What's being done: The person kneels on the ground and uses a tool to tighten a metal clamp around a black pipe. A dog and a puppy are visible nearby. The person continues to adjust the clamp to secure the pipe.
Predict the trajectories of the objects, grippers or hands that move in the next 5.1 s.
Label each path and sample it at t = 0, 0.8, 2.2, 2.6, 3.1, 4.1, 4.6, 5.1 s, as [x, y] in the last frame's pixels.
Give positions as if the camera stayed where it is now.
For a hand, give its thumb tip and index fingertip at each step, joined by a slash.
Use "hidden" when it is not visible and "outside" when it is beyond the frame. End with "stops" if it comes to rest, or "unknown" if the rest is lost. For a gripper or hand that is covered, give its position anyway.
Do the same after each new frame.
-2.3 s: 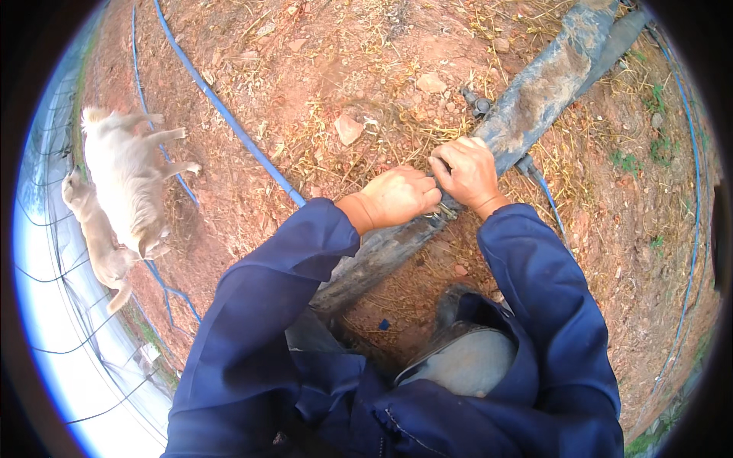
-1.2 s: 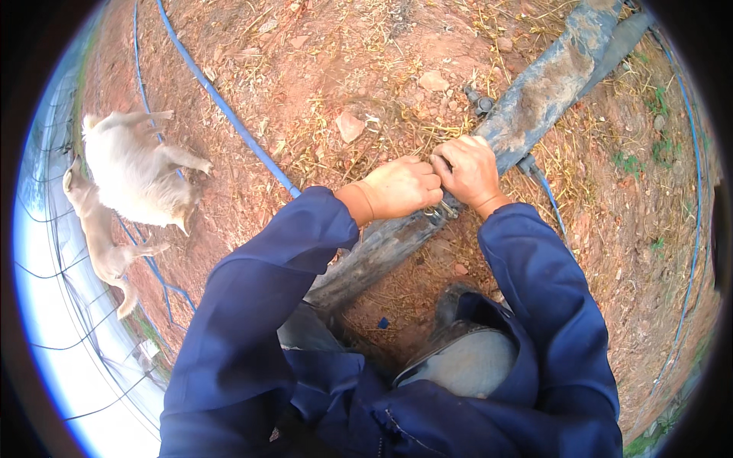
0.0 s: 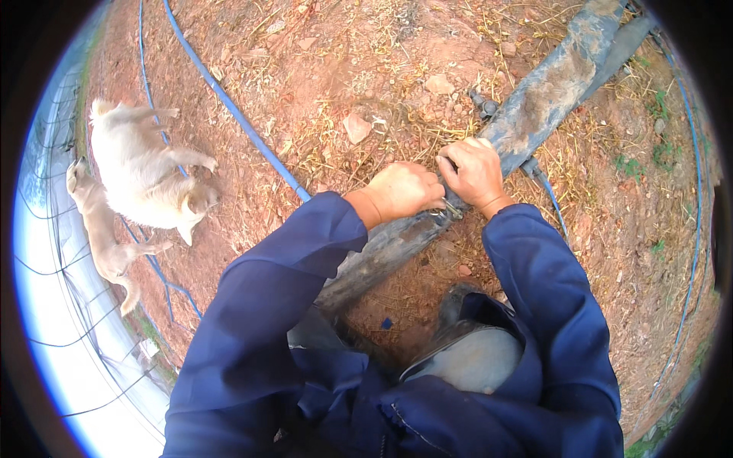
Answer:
muddy black lay-flat hose: [497, 149] hidden [494, 153] [499, 149] [500, 149] [456, 187] [442, 207] [457, 209]
metal wire hose clamp: [451, 208] [453, 212] [445, 210] [450, 210] [450, 211] [441, 206] [460, 202] [488, 187]
left hand: [441, 208]/[425, 195] [448, 209]/[431, 206] [435, 209]/[421, 200] [451, 192]/[431, 216] [449, 207]/[430, 213] [425, 224]/[412, 206] [437, 250]/[419, 211] [428, 248]/[423, 214]

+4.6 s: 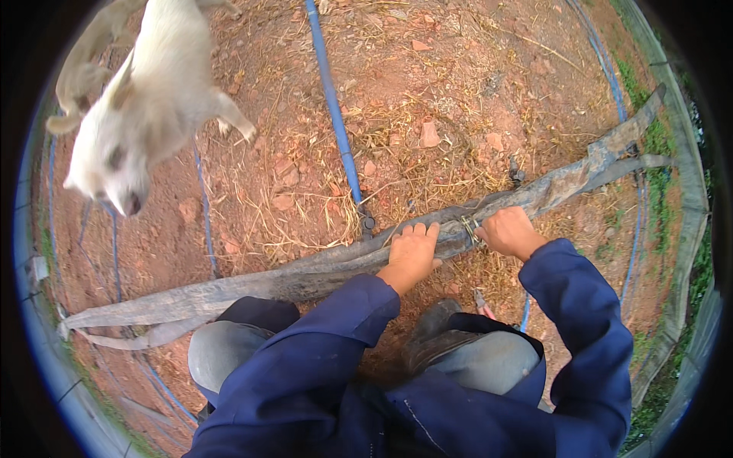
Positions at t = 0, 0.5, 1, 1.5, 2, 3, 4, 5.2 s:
right hand: [477, 234]/[496, 236] [488, 232]/[498, 236] [490, 238]/[501, 233] [488, 237]/[500, 238] [491, 240]/[499, 235] [488, 241]/[506, 241] [497, 246]/[506, 238] [499, 242]/[504, 234]

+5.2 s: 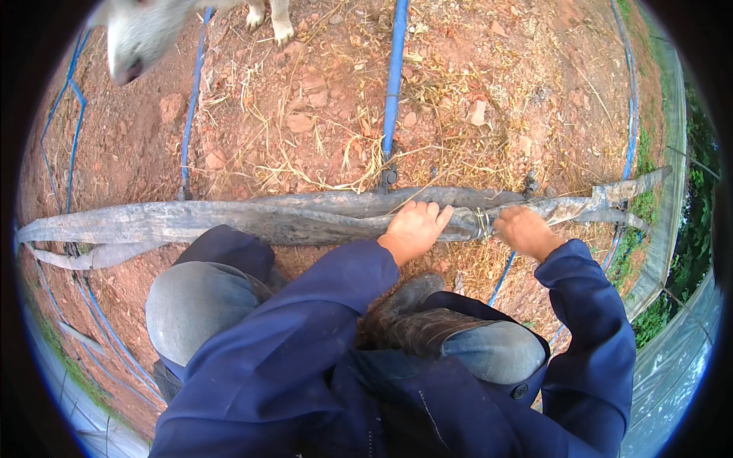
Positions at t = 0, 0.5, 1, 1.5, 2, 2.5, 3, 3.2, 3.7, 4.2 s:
muddy black lay-flat hose: [463, 224] [462, 223] [463, 224] [463, 225] [469, 230] [470, 230] [461, 227] [463, 233] [467, 254] [485, 155]
metal wire hose clamp: [482, 223] [482, 221] [479, 222] [480, 223] [483, 229] [482, 230] [478, 229] [477, 233] [485, 254] [474, 159]
red-handled pliers: [458, 283] [458, 283] [458, 283] [458, 283] [458, 283] [458, 283] [458, 283] [458, 283] [483, 280] [490, 279]
left hand: [431, 230]/[447, 209] [429, 238]/[447, 204] [429, 230]/[449, 209] [427, 231]/[450, 211] [443, 235]/[458, 219] [445, 240]/[457, 222] [448, 244]/[444, 212] [459, 231]/[444, 213] [476, 256]/[466, 250] [463, 184]/[459, 131]
right hand: [498, 237]/[504, 231] [498, 230]/[501, 225] [496, 235]/[498, 229] [489, 234]/[500, 235] [489, 242]/[501, 248] [497, 238]/[492, 249] [444, 290]/[453, 292] [442, 293]/[455, 293] [467, 287]/[471, 283] [470, 272]/[465, 255]

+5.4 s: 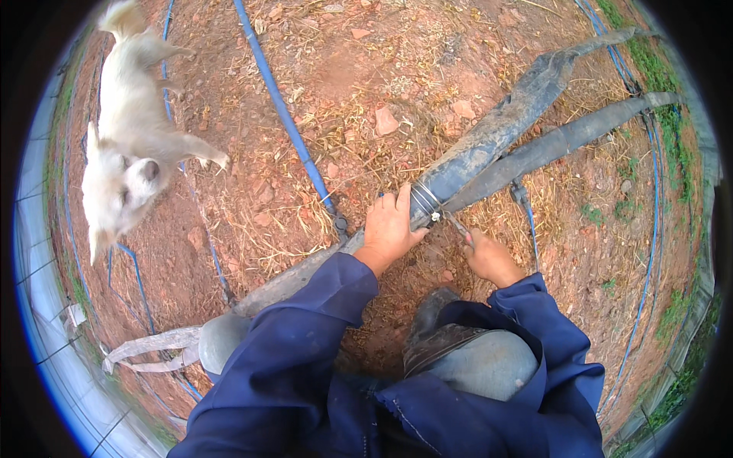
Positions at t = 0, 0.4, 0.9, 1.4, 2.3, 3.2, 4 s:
red-handled pliers: [464, 232] [470, 259] [472, 258] [464, 258] [469, 241] [464, 250] [473, 255]
left hand: [421, 232]/[405, 183] [421, 234]/[415, 186] [449, 261]/[457, 245] [434, 218]/[445, 224] [430, 211]/[445, 216] [463, 265]/[485, 244] [463, 263]/[481, 247]
right hand: [465, 246]/[471, 240] [467, 240]/[448, 249] [459, 238]/[450, 248] [451, 239]/[448, 248] [480, 274]/[484, 243] [480, 254]/[460, 269] [486, 250]/[463, 270]

